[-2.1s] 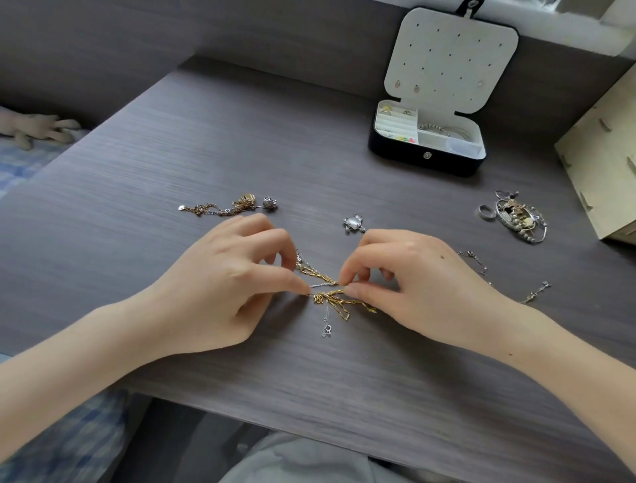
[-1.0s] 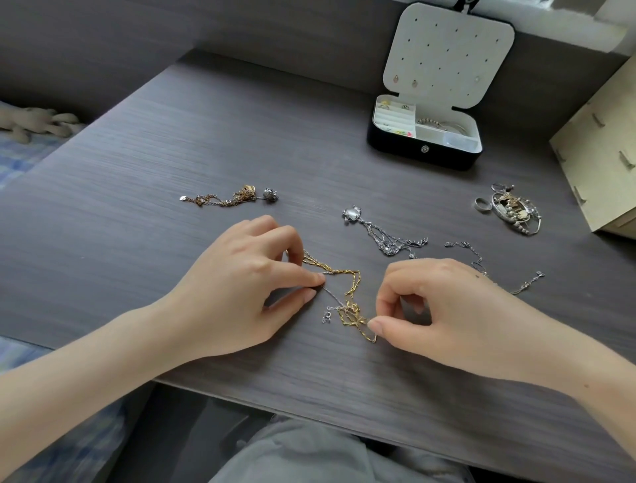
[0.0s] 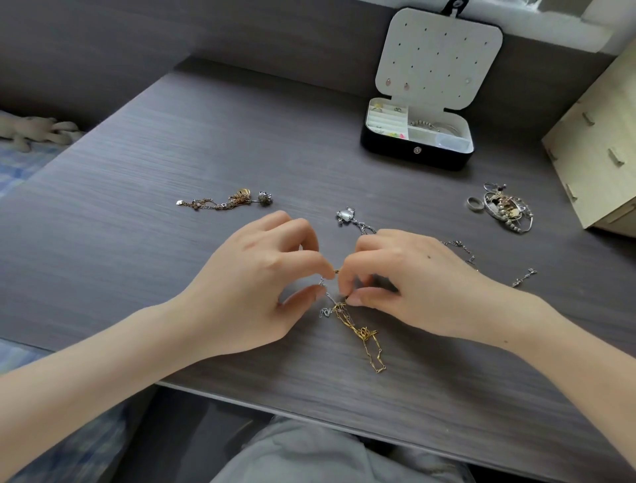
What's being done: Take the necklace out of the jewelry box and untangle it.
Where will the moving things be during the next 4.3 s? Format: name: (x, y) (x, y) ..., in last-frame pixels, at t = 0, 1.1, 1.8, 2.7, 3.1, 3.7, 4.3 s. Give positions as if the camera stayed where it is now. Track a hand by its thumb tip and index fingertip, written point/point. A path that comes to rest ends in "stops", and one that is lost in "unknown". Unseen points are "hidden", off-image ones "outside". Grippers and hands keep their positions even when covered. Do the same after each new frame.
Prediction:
gold chain necklace: (356, 327) (364, 304) (350, 298) (352, 318) (350, 294) (359, 297) (361, 298)
thin silver necklace with small pendant: (328, 299) (335, 300) (318, 294) (321, 291) (334, 289) (310, 293) (299, 299)
left hand: (325, 282)/(328, 278) (323, 298)/(318, 309) (300, 291)/(307, 287) (352, 299)/(343, 303) (330, 290)/(324, 297) (306, 312)/(303, 318) (298, 256)/(286, 261)
right hand: (346, 295)/(341, 295) (373, 291)/(377, 298) (369, 290)/(366, 283) (351, 279)/(353, 287) (374, 278)/(378, 285) (382, 324)/(389, 331) (317, 239)/(310, 235)

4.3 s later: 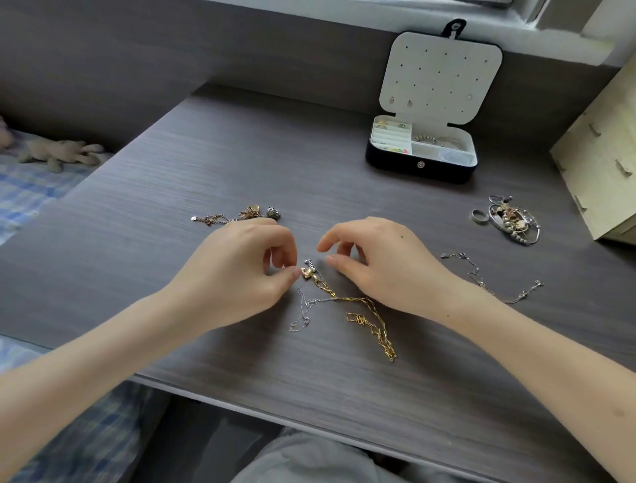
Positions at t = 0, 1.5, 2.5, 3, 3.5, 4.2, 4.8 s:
gold chain necklace: (363, 309) (352, 306) (352, 305) (354, 302) (355, 302) (373, 331) (373, 331)
thin silver necklace with small pendant: (303, 309) (310, 294) (322, 280) (310, 270) (322, 242) (318, 237) (333, 267)
left hand: (301, 268)/(291, 272) (340, 250)/(340, 247) (321, 284)/(310, 291) (302, 241)/(301, 256) (320, 210)/(314, 222) (319, 214)/(311, 220) (287, 239)/(279, 246)
right hand: (321, 251)/(314, 247) (332, 252)/(319, 253) (334, 274)/(346, 274) (346, 285)/(352, 293) (345, 284)/(351, 290) (306, 260)/(312, 258) (378, 258)/(381, 261)

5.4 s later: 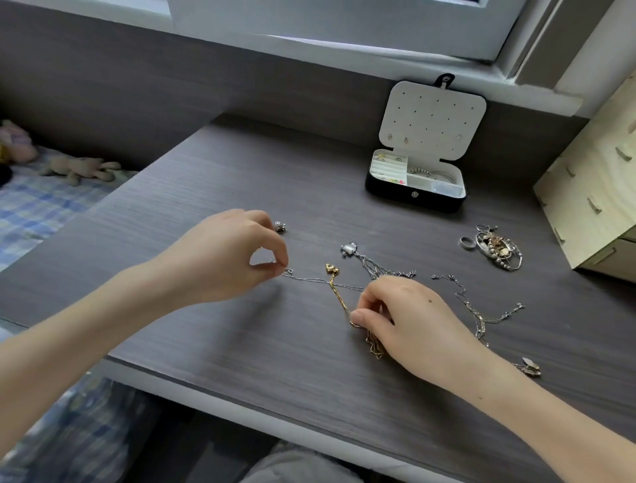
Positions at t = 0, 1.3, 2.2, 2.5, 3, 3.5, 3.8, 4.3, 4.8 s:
gold chain necklace: (344, 304) (276, 183) (254, 183) (249, 179) stops
thin silver necklace with small pendant: (318, 281) (326, 287) (326, 287) (326, 287) (332, 288) (359, 234) (321, 242) (269, 161) (240, 188)
left hand: (287, 265)/(290, 266) (225, 165)/(223, 174) (194, 156)/(179, 156) (220, 153)/(211, 157) (324, 252)/(326, 258) (371, 242)/(360, 230) (386, 161)/(360, 172) (224, 129)/(221, 142) (182, 157)/(180, 170)
right hand: (347, 301)/(358, 311) (336, 165)/(331, 165) (337, 183)/(334, 187) (338, 213)/(349, 220) (361, 288)/(371, 287) (350, 227)/(359, 240) (368, 145)/(331, 177) (318, 198)/(310, 215) (292, 184)/(295, 190)

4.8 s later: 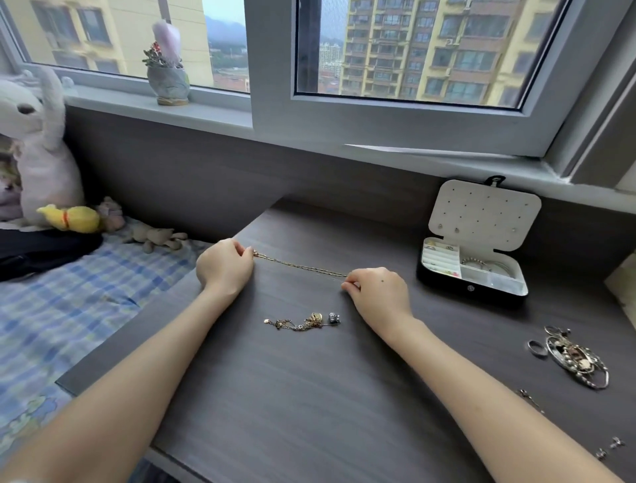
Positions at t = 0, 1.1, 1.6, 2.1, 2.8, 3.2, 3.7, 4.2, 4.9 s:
thin silver necklace with small pendant: (298, 277) (308, 289) stops
silver necklace with large clear pendant: hidden hidden (433, 375) (438, 379) (409, 405) (410, 384) (411, 381) (417, 380) (411, 383)
left hand: (247, 243)/(244, 254) (308, 296)/(310, 301) (394, 349)/(403, 354) (410, 353)/(413, 353) (380, 362)/(381, 363) (370, 344)/(369, 347) (384, 337)/(391, 337) (405, 395)/(408, 391) (393, 397)/(401, 394)
right hand: (345, 273)/(346, 277) (334, 303)/(333, 289) (442, 377)/(446, 381) (455, 389)/(465, 382) (432, 445)/(444, 456) (444, 383)/(452, 394) (442, 378)/(444, 377) (429, 373)/(432, 376) (429, 366)/(436, 373)

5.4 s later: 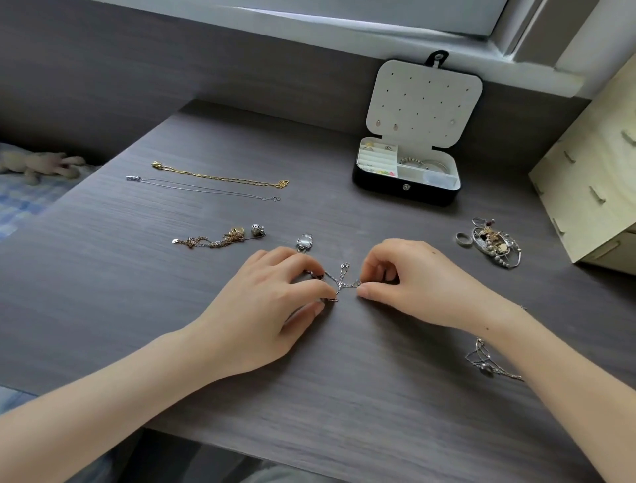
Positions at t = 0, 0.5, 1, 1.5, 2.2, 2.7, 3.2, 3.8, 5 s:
silver necklace with large clear pendant: (338, 283) (331, 272) (318, 286) (316, 295) (317, 294) (331, 296) (348, 309) (317, 314) (310, 315)
left hand: (320, 300)/(330, 299) (291, 302)/(322, 300) (268, 300)/(313, 319) (302, 286)/(302, 289) (317, 270)/(303, 269) (311, 275)/(313, 276) (309, 305)/(315, 302) (315, 300)/(318, 301) (280, 305)/(276, 309)
right hand: (351, 287)/(362, 283) (366, 236)/(371, 240) (320, 298)/(330, 295) (312, 342)/(307, 346) (293, 240)/(308, 229) (369, 278)/(377, 272) (383, 309)/(396, 307) (322, 304)/(328, 308) (334, 317)/(346, 321)

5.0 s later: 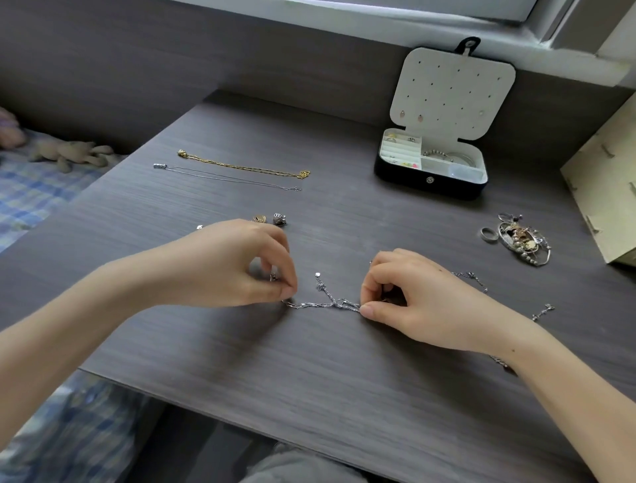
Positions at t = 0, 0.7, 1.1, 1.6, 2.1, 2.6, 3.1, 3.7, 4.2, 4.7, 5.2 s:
silver necklace with large clear pendant: (330, 304) (330, 291) (348, 299) (349, 297) (358, 300) (362, 303) (355, 297) (355, 300) (355, 297) (357, 293) (357, 290)
left hand: (301, 293)/(296, 297) (313, 263)/(321, 267) (296, 292)/(333, 296) (294, 302)/(340, 297) (288, 302)/(340, 312) (300, 292)/(345, 302) (286, 307)/(335, 309) (278, 300)/(328, 303) (282, 312)/(332, 318) (302, 306)/(318, 320) (303, 292)/(330, 287)
right hand: (353, 308)/(366, 312) (353, 299)/(364, 301) (345, 291)/(346, 294) (345, 285)/(347, 292) (354, 272)/(351, 278) (344, 284)/(343, 283) (348, 261)/(349, 268) (343, 262)/(338, 254) (366, 234)/(372, 242) (361, 226)/(371, 226) (371, 268)/(380, 269)

